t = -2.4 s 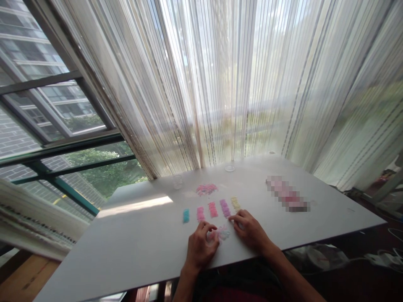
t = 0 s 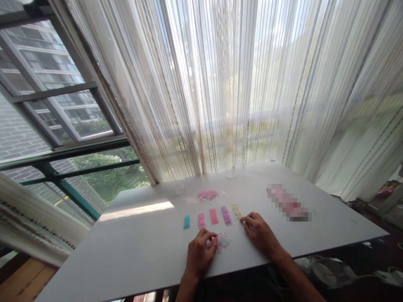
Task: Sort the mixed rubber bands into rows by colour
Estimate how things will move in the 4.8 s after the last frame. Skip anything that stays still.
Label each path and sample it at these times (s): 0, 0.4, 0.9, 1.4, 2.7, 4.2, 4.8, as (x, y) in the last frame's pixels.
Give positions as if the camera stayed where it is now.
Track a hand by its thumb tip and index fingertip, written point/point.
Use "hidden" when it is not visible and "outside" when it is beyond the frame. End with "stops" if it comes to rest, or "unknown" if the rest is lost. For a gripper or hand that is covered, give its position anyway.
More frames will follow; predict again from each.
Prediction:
pink rubber band: hidden hidden hidden (218, 234) (216, 235) (213, 226) (212, 225)
left hand: (214, 239)/(218, 237) (215, 238)/(218, 238) (215, 237)/(217, 236) (217, 239)/(218, 234) (215, 236)/(217, 236) (211, 227)/(213, 226) (212, 225)/(214, 225)
right hand: (245, 223)/(239, 222) (244, 225)/(238, 223) (222, 234)/(220, 236) (223, 235)/(221, 238) (222, 234)/(220, 234) (226, 227)/(224, 230) (228, 231)/(225, 235)

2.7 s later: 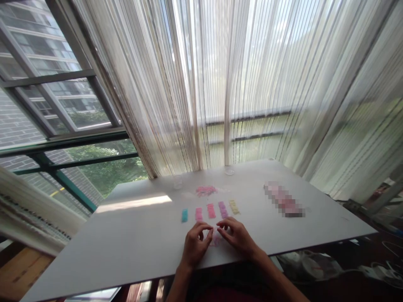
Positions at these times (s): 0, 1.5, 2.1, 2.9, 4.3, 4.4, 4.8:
pink rubber band: (212, 228) (210, 219) (209, 219) (213, 221) hidden hidden hidden
left hand: (212, 229)/(213, 230) (208, 220)/(210, 219) (209, 218)/(210, 219) (206, 239)/(210, 236) (210, 236)/(212, 236) stops
right hand: (218, 227)/(217, 228) (223, 221)/(221, 224) (224, 225)/(221, 228) (223, 241)/(220, 238) (220, 236)/(218, 235) stops

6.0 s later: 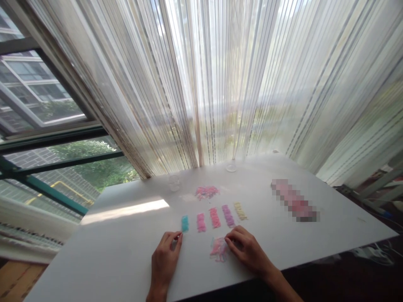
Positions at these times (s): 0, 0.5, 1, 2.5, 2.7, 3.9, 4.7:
left hand: (181, 236)/(182, 235) (181, 237)/(181, 235) (185, 238)/(185, 237) (207, 240)/(207, 242) (214, 242)/(214, 243) (218, 246)/(220, 243) (218, 247)/(220, 245)

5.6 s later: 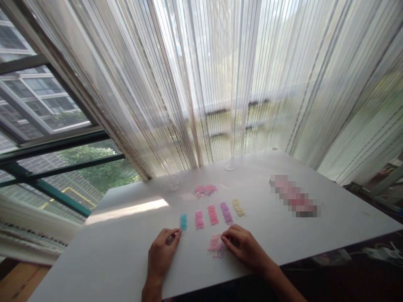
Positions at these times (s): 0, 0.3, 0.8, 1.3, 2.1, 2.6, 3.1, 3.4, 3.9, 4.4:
left hand: (180, 232)/(180, 232) (180, 232)/(180, 232) (180, 232)/(179, 231) (181, 233)/(179, 231) (181, 232)/(180, 232) (183, 232)/(183, 231) (182, 231)/(186, 227) (183, 232)/(188, 227) (178, 234)/(181, 230) (185, 234)/(188, 233)

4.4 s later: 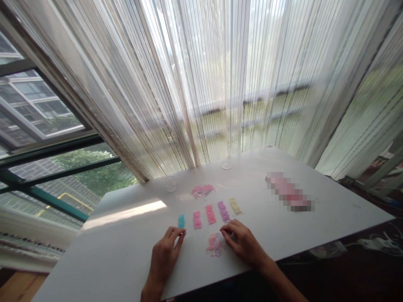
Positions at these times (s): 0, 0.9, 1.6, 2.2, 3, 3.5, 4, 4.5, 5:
pink rubber band: hidden hidden (213, 234) (212, 235) (194, 227) (196, 227) (210, 221) (209, 221) (213, 222)
left hand: (183, 234)/(186, 233) (206, 240)/(210, 241) (211, 236)/(214, 236) (209, 238)/(212, 237) (193, 229)/(194, 227) (196, 228)/(197, 227) (208, 222)/(210, 221) (205, 224)/(207, 220) (210, 246)/(212, 245)

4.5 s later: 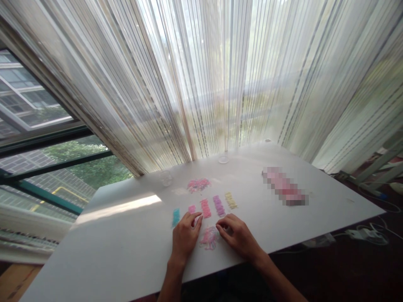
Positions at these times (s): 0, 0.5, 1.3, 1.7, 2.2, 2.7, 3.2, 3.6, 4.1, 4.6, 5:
pink rubber band: hidden hidden (209, 234) (208, 232) (208, 234) (205, 231) (188, 220) (192, 220) (206, 214) (206, 218) (206, 218)
left hand: (200, 218)/(203, 215) (204, 240)/(207, 239) (207, 236)/(210, 237) (207, 236)/(208, 234) (206, 237)/(208, 237) (202, 232)/(204, 233) (186, 221)/(188, 221) (192, 220)/(193, 219) (203, 215)/(205, 215) (204, 221)/(206, 220) (204, 219)/(205, 219)
right hand: (219, 227)/(217, 229) (218, 231)/(214, 233) (215, 235)/(213, 235) (216, 234)/(213, 235) (216, 234)/(213, 235) (216, 233)/(214, 234) (217, 232)/(214, 234) stops

